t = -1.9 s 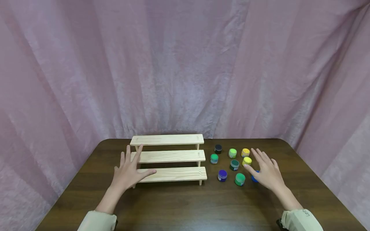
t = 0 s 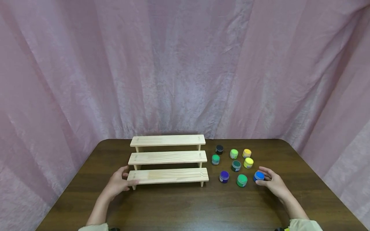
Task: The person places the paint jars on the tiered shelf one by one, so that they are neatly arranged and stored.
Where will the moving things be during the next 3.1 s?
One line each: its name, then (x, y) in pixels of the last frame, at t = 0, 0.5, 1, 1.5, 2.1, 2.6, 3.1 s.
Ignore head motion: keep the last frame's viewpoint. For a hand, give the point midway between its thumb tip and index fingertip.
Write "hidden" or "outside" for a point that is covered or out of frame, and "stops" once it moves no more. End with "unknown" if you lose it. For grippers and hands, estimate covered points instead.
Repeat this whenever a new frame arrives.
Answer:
blue paint jar: (259, 177) (258, 178) (259, 174) (253, 163) (239, 150) (226, 142) (210, 135)
right hand: (255, 173) (255, 175) (256, 170) (250, 159) (236, 146) (224, 137) (209, 132)

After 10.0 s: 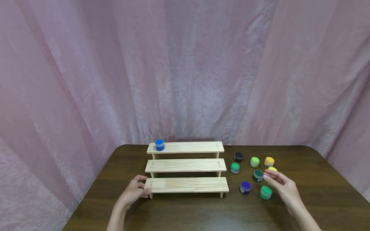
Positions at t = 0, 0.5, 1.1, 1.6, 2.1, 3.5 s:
green paint jar: (265, 192) (265, 192) (266, 193) (265, 193) (266, 193) (251, 161)
right hand: (261, 172) (261, 176) (260, 186) (259, 189) (259, 188) (246, 157)

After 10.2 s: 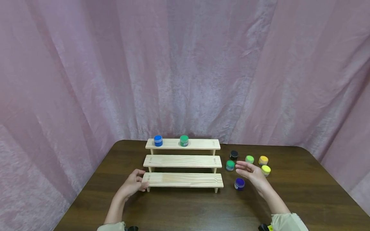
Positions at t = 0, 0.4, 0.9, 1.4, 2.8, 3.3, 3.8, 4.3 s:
purple paint jar: (239, 184) (239, 184) (239, 184) (239, 184) (236, 166) (232, 160) (229, 154) (223, 150)
right hand: (235, 165) (236, 172) (236, 180) (236, 180) (233, 162) (230, 156) (226, 150) (220, 146)

